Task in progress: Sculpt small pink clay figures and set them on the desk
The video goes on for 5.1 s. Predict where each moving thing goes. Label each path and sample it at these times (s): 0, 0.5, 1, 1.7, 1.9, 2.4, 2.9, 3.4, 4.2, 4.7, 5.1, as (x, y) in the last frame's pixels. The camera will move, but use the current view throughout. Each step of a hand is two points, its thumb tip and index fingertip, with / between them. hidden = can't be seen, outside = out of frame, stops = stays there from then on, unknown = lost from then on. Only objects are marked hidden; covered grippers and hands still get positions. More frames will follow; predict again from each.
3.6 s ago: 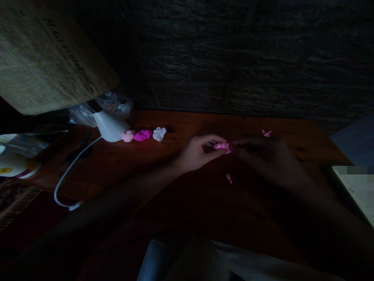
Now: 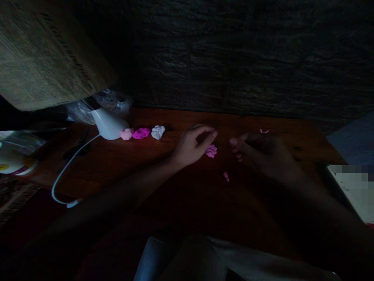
tiny pink clay petal: hidden hidden (225, 143) (224, 143) (222, 141) hidden hidden hidden hidden (233, 147) (234, 146)
left hand: (216, 134)/(217, 134) (224, 148)/(232, 140) (225, 148)/(226, 144) (227, 148)/(227, 146) (227, 146)/(223, 144) (227, 141)/(220, 144) (223, 137)/(222, 140) (221, 128)/(212, 148) (223, 136)/(226, 138) (223, 135)/(222, 138) (224, 137)/(221, 141)
right hand: (226, 141)/(232, 153) (227, 147)/(224, 143) (228, 144)/(224, 138) (231, 143)/(229, 137) (233, 141)/(230, 136) (229, 143)/(227, 138) (228, 144)/(225, 138) (228, 144)/(225, 138) (228, 141)/(223, 141) stops

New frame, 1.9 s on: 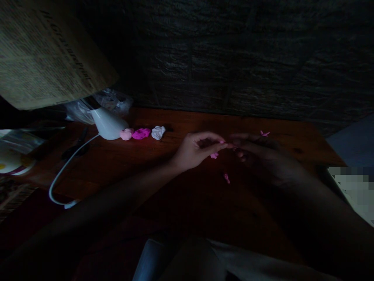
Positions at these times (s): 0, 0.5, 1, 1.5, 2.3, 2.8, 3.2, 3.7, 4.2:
tiny pink clay petal: (223, 142) hidden hidden hidden hidden (234, 148) (235, 148) (231, 146) (228, 145)
left hand: (228, 147)/(224, 145) (228, 142)/(221, 146) (224, 138)/(223, 141) (222, 129)/(213, 149) (225, 138)/(227, 139) (224, 137)/(223, 139) (226, 138)/(222, 142) (226, 139)/(220, 145) (230, 145)/(229, 149)
right hand: (234, 143)/(231, 137) (230, 144)/(228, 140) (229, 146)/(226, 139) (229, 146)/(226, 139) (229, 143)/(224, 143) (230, 140)/(227, 142) (229, 141)/(227, 143) (227, 143)/(224, 143) (227, 145)/(223, 147)

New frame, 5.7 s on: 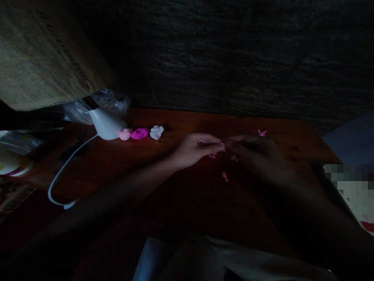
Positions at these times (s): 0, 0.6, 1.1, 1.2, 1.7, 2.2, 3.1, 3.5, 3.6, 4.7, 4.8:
small pink clay rosebud: (225, 177) (225, 177) (225, 177) (225, 177) (225, 177) (225, 177) (225, 177) (225, 177) (223, 178) (219, 139) (219, 140)
tiny pink clay petal: (223, 144) (220, 144) (221, 145) (223, 144) (222, 142) (224, 142) (226, 140) (236, 131) (237, 131) (226, 140) (225, 141)
left hand: (228, 151)/(225, 149) (225, 149)/(222, 150) (226, 153)/(224, 149) (226, 152)/(224, 147) (225, 144)/(220, 135) (226, 145)/(219, 138) (223, 142)/(220, 133) (229, 180)/(232, 162) (226, 183)/(229, 170) (226, 145)/(220, 139) (226, 145)/(221, 140)
right hand: (223, 143)/(220, 145) (222, 145)/(219, 145) (221, 146)/(220, 148) (221, 145)/(221, 146) (223, 142)/(218, 145) (220, 147)/(221, 149) (224, 139)/(225, 145) (234, 132)/(234, 134) (235, 132)/(235, 132) (226, 142)/(225, 140) (226, 143)/(226, 141)

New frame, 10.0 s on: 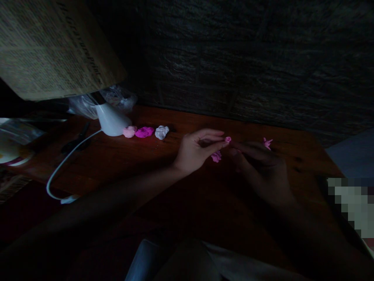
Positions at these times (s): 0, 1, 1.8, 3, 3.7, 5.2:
small pink clay rosebud: (228, 140) (232, 144) (233, 144) (236, 145) (226, 137) (227, 137)
left hand: (230, 144)/(224, 135) (232, 149)/(230, 141) (234, 150)/(232, 145) (236, 150)/(234, 149) (229, 140)/(227, 138) (229, 141)/(227, 138)
right hand: (231, 153)/(223, 146) (234, 148)/(230, 145) (234, 148)/(232, 150) (234, 145)/(234, 148) (232, 147)/(231, 152) (230, 150)/(230, 154)

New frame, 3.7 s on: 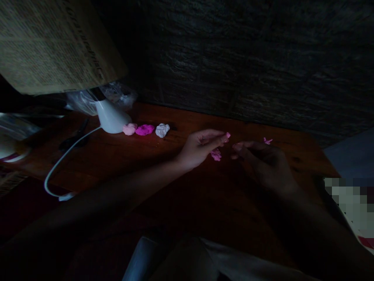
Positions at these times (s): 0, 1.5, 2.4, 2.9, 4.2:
small pink clay rosebud: (227, 136) (228, 136) (232, 141) (233, 143) (235, 143)
left hand: (231, 138)/(228, 136) (231, 140)/(228, 137) (235, 147)/(232, 143) stops
right hand: (234, 146)/(231, 151) (232, 149)/(231, 153) (232, 151)/(228, 151) (236, 147)/(237, 144) (235, 146)/(240, 138)

